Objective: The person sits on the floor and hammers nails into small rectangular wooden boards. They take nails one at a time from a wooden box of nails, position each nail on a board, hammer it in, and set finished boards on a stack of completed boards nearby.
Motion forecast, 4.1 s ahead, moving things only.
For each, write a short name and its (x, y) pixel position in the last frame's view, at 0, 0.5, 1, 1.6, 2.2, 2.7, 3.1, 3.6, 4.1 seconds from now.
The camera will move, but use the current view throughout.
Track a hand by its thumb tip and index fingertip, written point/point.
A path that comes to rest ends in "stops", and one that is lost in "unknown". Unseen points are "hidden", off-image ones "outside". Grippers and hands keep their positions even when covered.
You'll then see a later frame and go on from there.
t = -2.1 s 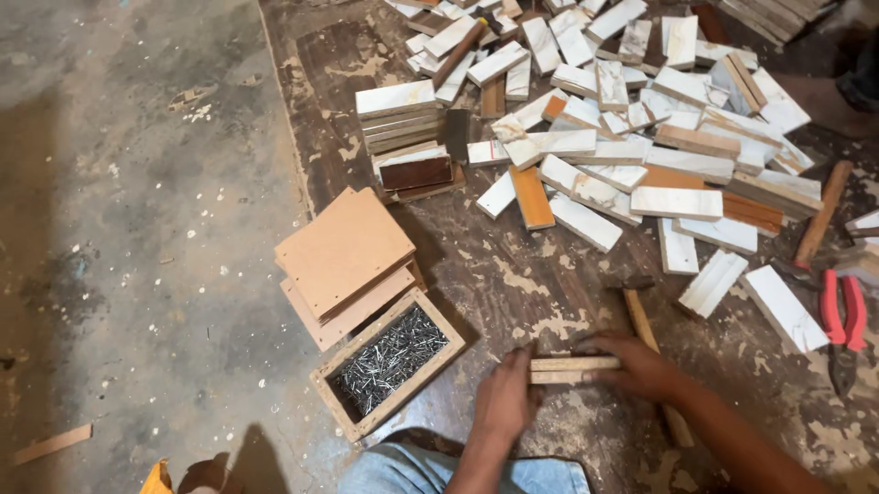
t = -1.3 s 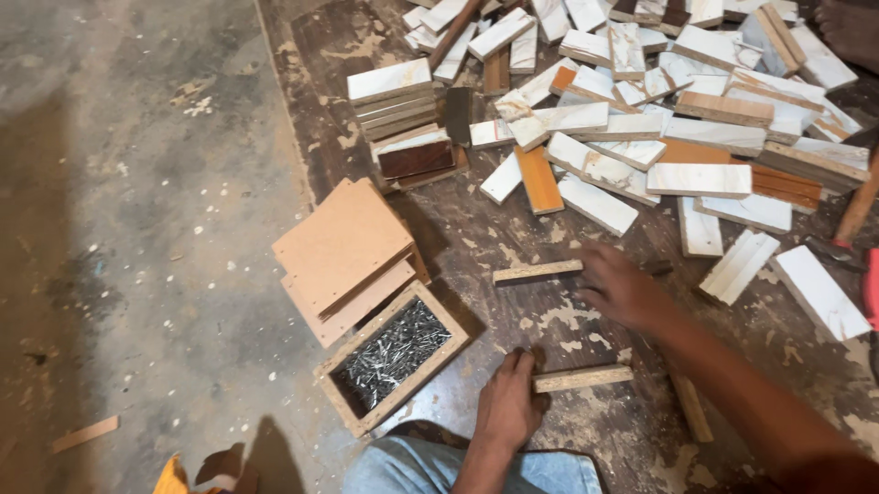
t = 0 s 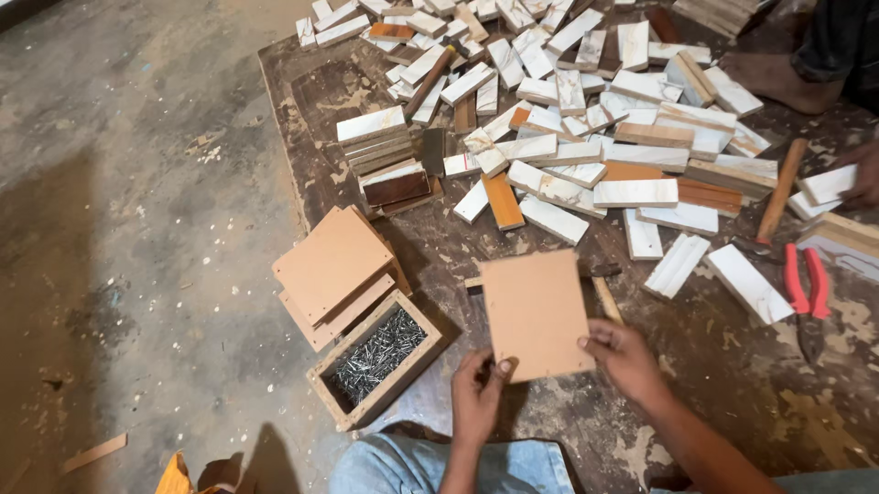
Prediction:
tan rectangular board: (537, 314) (523, 313) (515, 312) (503, 309) stops
left hand: (505, 363)/(500, 356) (497, 379)/(497, 361) (490, 383)/(471, 354) (467, 366)/(465, 356) (474, 373)/(476, 361) (478, 373)/(475, 365) (403, 348)/(386, 345) (406, 350)/(392, 334) (390, 338)/(391, 333)
right hand: (576, 338)/(569, 330) (553, 326)/(545, 311) (550, 336)/(549, 302) (542, 348)/(536, 327) (557, 351)/(546, 335) (556, 346)/(545, 329) (578, 349)/(564, 332) stops

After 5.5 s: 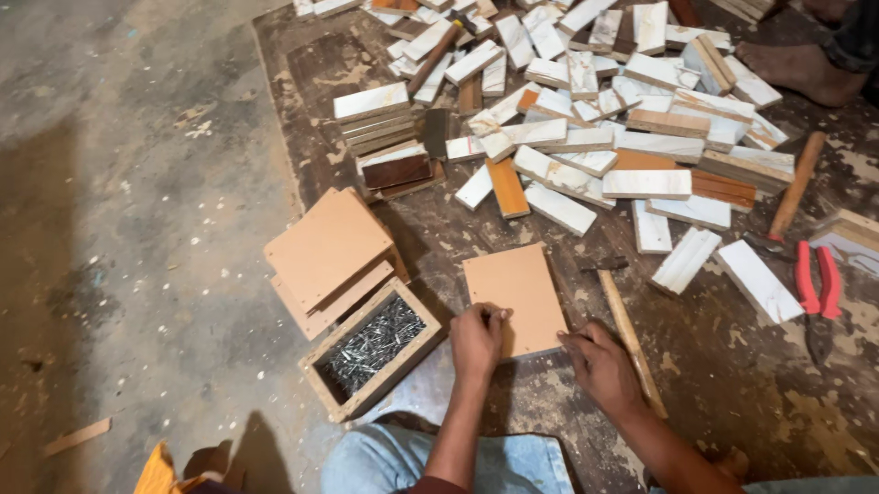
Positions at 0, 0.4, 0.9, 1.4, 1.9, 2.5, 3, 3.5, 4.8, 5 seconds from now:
wooden-handled hammer: (626, 331) (626, 331) (626, 331) (626, 331) (630, 357) (604, 396) (624, 367) (602, 315) stops
small steel nail: hidden (494, 321) (536, 332) (557, 340) (559, 342) (556, 335) (559, 343) stops
left hand: (499, 310)/(499, 311) (495, 319)/(494, 323) (535, 333)/(539, 325) (548, 339)/(552, 334) (550, 345)/(556, 335) (551, 346)/(550, 322) (551, 349)/(551, 321) (524, 356)/(524, 325) (508, 367)/(494, 331) (521, 364)/(498, 331)
right hand: (573, 349)/(558, 331) (569, 351)/(556, 333) (566, 351)/(557, 335) (560, 354)/(562, 331) (626, 357)/(611, 361) (612, 430)/(618, 420) (622, 396)/(630, 393) (560, 351)/(554, 335) stops

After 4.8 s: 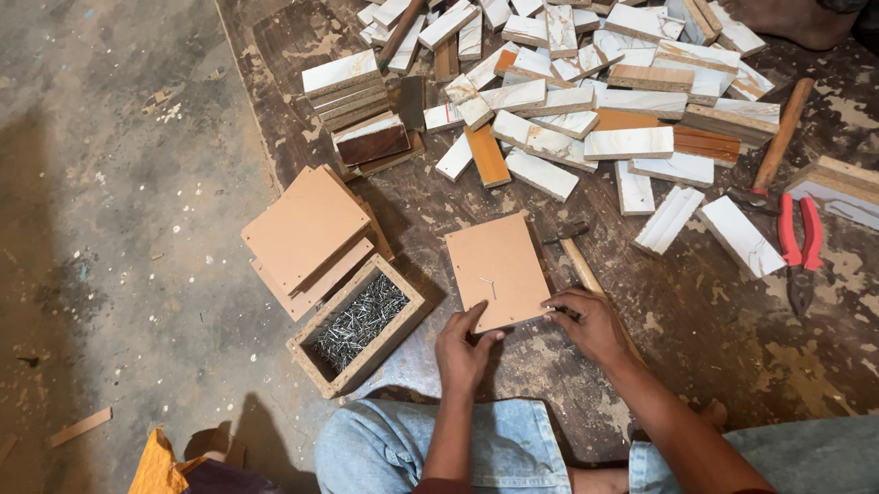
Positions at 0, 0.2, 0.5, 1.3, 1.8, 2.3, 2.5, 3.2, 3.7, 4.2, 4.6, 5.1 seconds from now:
wooden-handled hammer: (589, 279) (589, 279) (589, 279) (622, 349) (582, 364) (587, 356) (591, 347) (604, 282) (601, 275) (610, 336) (592, 359) (569, 368)
small steel nail: (493, 291) (493, 291) (493, 291) (493, 291) (493, 291) (493, 291) (493, 291) (493, 291) (481, 311) (470, 331) (471, 321) (477, 324)
left hand: (499, 336)/(484, 302) (511, 332)/(488, 301) (511, 326)/(486, 302) (514, 325)/(491, 302) (513, 325)/(491, 303) (513, 325)/(491, 303) (514, 325)/(491, 303) (515, 328)/(494, 303) (492, 293)/(488, 283) (470, 328)/(475, 315) (472, 322)/(478, 315) (481, 327)/(481, 317)
right hand: (543, 315)/(539, 300) (545, 316)/(541, 301) (543, 319)/(541, 300) (627, 403)/(634, 390) (600, 405)/(613, 407) (600, 389)/(607, 393) (604, 382)/(602, 377) (547, 304)/(544, 282) (574, 301)/(589, 278) (604, 354)/(591, 341) (593, 411)/(589, 383) (579, 419)/(572, 401)

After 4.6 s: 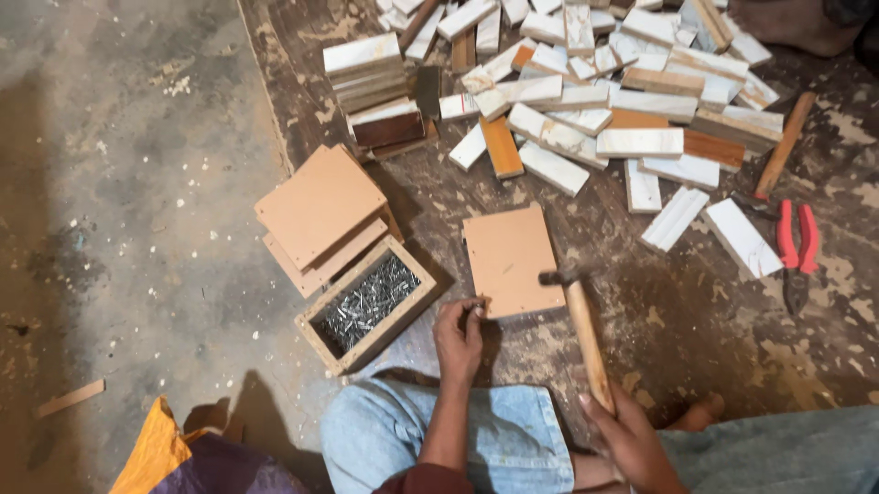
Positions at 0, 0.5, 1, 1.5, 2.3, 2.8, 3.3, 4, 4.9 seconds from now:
tan rectangular board: (514, 262) (514, 262) (514, 262) (514, 262) (518, 259) (519, 259) (519, 259) (524, 261) (536, 324)
wooden-handled hammer: (591, 350) (568, 359) (563, 357) (561, 353) (566, 351) (571, 355) (561, 349) (630, 294) (636, 293)
narrow laminated wood strip: hidden hidden hidden hidden hidden (533, 311) (531, 311) hidden (513, 380)
small steel nail: (479, 305) (485, 308) (497, 309) (497, 307) hidden hidden hidden hidden hidden
left hand: (476, 309)/(482, 302) (484, 314)/(485, 305) (499, 315)/(500, 305) (501, 312)/(498, 291) (501, 314)/(496, 292) (489, 314)/(493, 300) (487, 316)/(493, 306) (494, 304)/(482, 293) (488, 339)/(487, 343)
right hand: (589, 401)/(586, 375) (575, 409)/(568, 391) (575, 397)/(571, 385) (581, 394)/(583, 382) (584, 397)/(587, 380) (586, 394)/(588, 378) (582, 404)/(581, 359) (625, 334)/(641, 299) (606, 272)/(592, 296)

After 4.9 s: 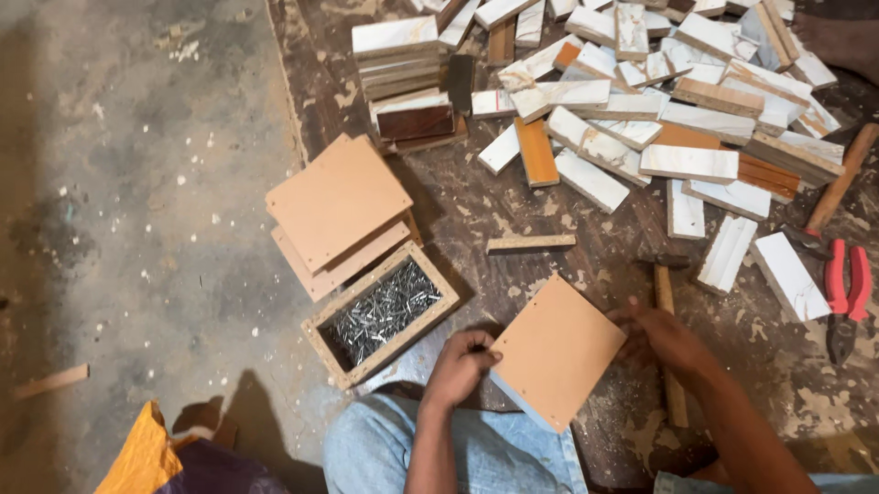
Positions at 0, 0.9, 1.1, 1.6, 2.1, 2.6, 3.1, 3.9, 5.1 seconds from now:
tan rectangular board: (556, 351) (561, 337) (577, 333) (657, 362) (614, 283) (556, 284) (547, 276) (551, 281) (556, 281)
narrow laminated wood strip: (522, 403) (536, 388) (541, 388) hidden hidden hidden hidden hidden hidden
narrow laminated wood strip: (532, 244) (532, 244) (532, 244) (531, 245) (542, 306) hidden hidden hidden hidden
left hand: (499, 357)/(498, 361) (518, 339)/(513, 328) (527, 338)/(525, 323) (502, 247)/(484, 234) (507, 322)/(476, 278) (508, 342)/(500, 311) (504, 337)/(497, 312) (494, 331)/(496, 323) (387, 285)/(385, 283)
right hand: (630, 298)/(611, 321) (602, 400)/(609, 398) (503, 349)/(520, 347) (689, 334)/(684, 337) (652, 302)/(640, 290) (576, 328)/(586, 275) (582, 325)/(583, 297) (592, 335)/(582, 319) (597, 333)/(593, 320)

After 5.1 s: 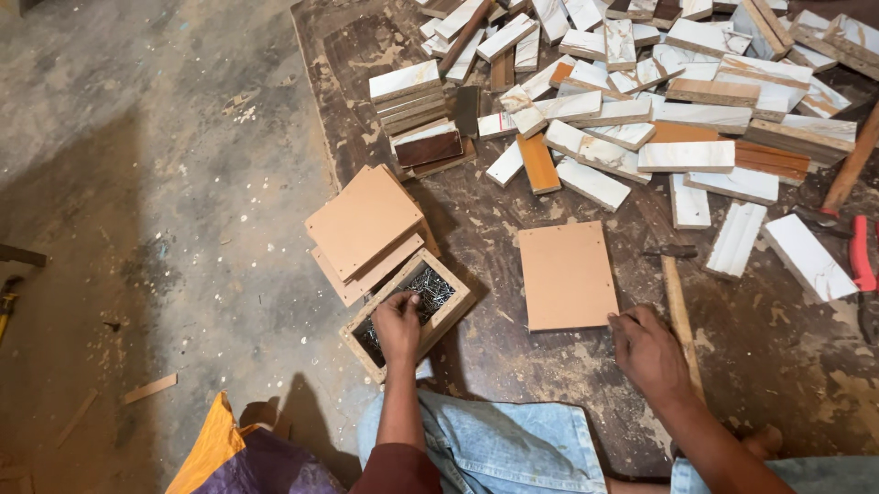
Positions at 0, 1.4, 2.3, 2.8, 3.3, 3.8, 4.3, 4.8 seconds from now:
wooden-handled hammer: (680, 313) (680, 313) (680, 313) (680, 313) (680, 313) (673, 332) (646, 370) (630, 356)
small steel nail: hidden (538, 320) (541, 318) (579, 324) (602, 324) (599, 322) (599, 323) hidden
left hand: (415, 293)/(413, 292) (539, 314)/(549, 311) (550, 320)/(547, 311) (577, 324)/(580, 313) (595, 324)/(601, 315) (593, 325)/(595, 298) (590, 326)/(591, 295) (584, 332)/(582, 283)
right hand: (617, 328)/(613, 315) (610, 330)/(604, 319) (613, 330)/(608, 318) (612, 330)/(605, 317) (624, 332)/(634, 307) (676, 369)/(658, 385) (643, 439)/(664, 423) (633, 424)/(636, 420)

